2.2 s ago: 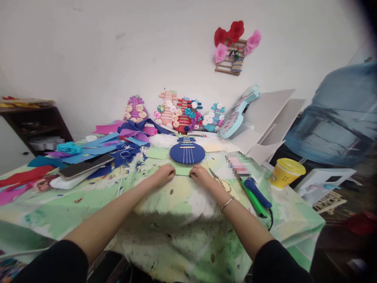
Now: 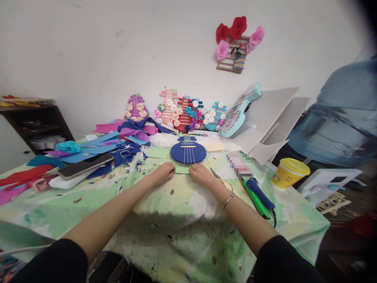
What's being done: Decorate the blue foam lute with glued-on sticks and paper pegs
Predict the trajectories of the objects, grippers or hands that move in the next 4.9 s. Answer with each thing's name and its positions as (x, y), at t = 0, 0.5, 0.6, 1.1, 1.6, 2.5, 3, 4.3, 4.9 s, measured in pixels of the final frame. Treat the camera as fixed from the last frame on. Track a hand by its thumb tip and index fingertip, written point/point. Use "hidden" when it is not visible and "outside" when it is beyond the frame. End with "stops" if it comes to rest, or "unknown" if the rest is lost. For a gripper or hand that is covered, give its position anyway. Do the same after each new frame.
left hand: (172, 171)/(174, 174) (171, 171)/(172, 174) (171, 172)/(171, 175) (172, 171)/(174, 170) (174, 172)/(172, 175) (171, 170)/(172, 173) (172, 170)/(174, 169) (173, 169)/(173, 169) (172, 168)/(175, 166)
right hand: (192, 173)/(192, 174) (197, 172)/(193, 172) (197, 172)/(193, 171) (194, 170)/(193, 168) (193, 172)/(192, 173) (196, 170)/(193, 170) (195, 168)/(194, 166) (195, 168)/(194, 168) (194, 168)/(196, 165)

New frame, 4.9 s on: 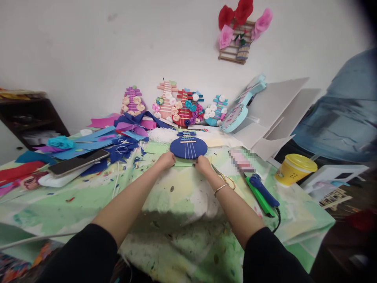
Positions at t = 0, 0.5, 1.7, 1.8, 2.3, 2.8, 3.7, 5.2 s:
light green paper strip: (186, 163) (184, 163) (188, 152) (187, 152) (184, 152) (185, 154) (184, 159) (189, 156)
left hand: (172, 165)/(175, 163) (170, 166)/(175, 164) (191, 154)/(189, 154) (190, 154)/(189, 154) (187, 152)/(184, 152) (189, 155)/(186, 156) (185, 153)/(183, 152) (191, 161)/(191, 160)
right hand: (195, 164)/(197, 162) (197, 165)/(194, 165) (194, 161)/(192, 164) (191, 160)/(191, 164) (186, 161)/(187, 164) (184, 167)/(182, 170) (188, 173)/(182, 174) (192, 169)/(186, 170)

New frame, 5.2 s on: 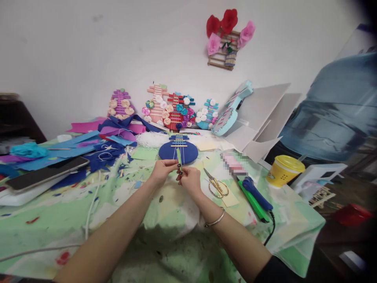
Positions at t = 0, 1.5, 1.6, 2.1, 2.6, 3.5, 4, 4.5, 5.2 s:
light green paper strip: (179, 160) (178, 164) (178, 164) (178, 165) (177, 165) (180, 169) stops
blue hot glue gun: (256, 193) (256, 193) (256, 193) (253, 189) (255, 166) (191, 163) (192, 163) (194, 165) (193, 167)
right hand: (182, 175)/(176, 176) (219, 176)/(216, 168) (228, 177)/(225, 168) (257, 196)/(252, 192) (246, 174)/(244, 181) (192, 169)/(193, 172) (192, 170)/(195, 175) (194, 172)/(196, 176) (194, 175)/(197, 180)

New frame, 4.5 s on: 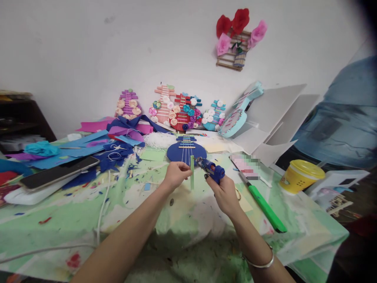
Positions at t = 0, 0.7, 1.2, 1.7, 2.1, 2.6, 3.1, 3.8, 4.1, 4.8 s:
light green paper strip: (192, 172) (192, 172) (192, 171) (192, 170) (191, 170) (190, 170) (190, 169) stops
blue hot glue gun: (212, 169) (211, 171) (212, 177) (211, 181) (211, 182) (211, 184) (211, 187) (263, 195) (275, 200) (284, 208)
left hand: (190, 173)/(191, 173) (190, 172)/(191, 171) (190, 171)/(191, 170) (189, 170)/(191, 169) (188, 170)/(191, 169) (188, 170)/(190, 170) (188, 169)/(189, 169) (187, 166)/(187, 166) stops
right hand: (207, 176)/(209, 180) (208, 179)/(210, 184) (209, 185)/(212, 193) (209, 189)/(214, 197) (209, 190)/(211, 197) (209, 191)/(211, 196) (210, 195)/(211, 199) (262, 205)/(267, 203) (279, 208)/(279, 208) (195, 183)/(190, 179)

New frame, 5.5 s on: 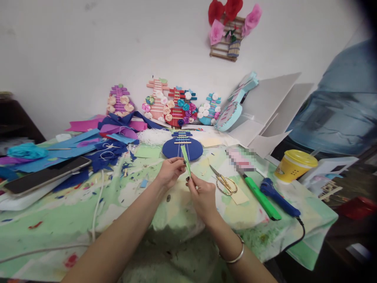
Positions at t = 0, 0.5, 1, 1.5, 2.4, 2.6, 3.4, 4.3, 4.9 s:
left hand: (186, 162)/(184, 160) (189, 162)/(188, 160) (191, 166)/(191, 165) (189, 162)/(187, 159) (182, 157)/(179, 155) (182, 157)/(180, 156) (192, 164)/(190, 167) (191, 163)/(189, 161) (184, 160)/(182, 157)
right hand: (191, 179)/(187, 174) (189, 178)/(184, 175) (193, 175)/(189, 170) (190, 178)/(184, 178) (187, 179)/(183, 184) (188, 179)/(188, 175) (188, 176)/(190, 177) (192, 173)/(186, 175) (191, 177)/(185, 177)

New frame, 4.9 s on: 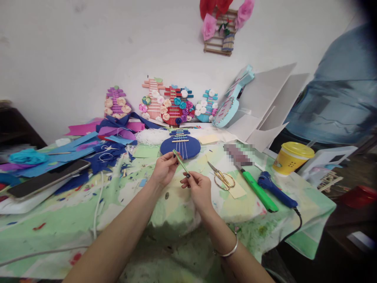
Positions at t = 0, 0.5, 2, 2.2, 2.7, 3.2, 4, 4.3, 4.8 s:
light green paper strip: (181, 163) (179, 164) (183, 158) (184, 160) (181, 166) (177, 170) (182, 161) (183, 162) (184, 164)
left hand: (180, 157)/(177, 154) (179, 156)/(178, 154) (189, 163)/(187, 164) (189, 162)/(187, 160) (182, 158)/(180, 155) (174, 153)/(172, 152) (190, 170)/(189, 166) (189, 171)/(186, 172) (191, 171)/(185, 172)
right hand: (187, 174)/(182, 174) (182, 178)/(178, 178) (188, 174)/(186, 174) (188, 176)/(186, 178) (186, 181)/(183, 181) (185, 183)/(182, 184) (187, 176)/(183, 178) (188, 178)/(184, 181) (190, 179)/(186, 182)

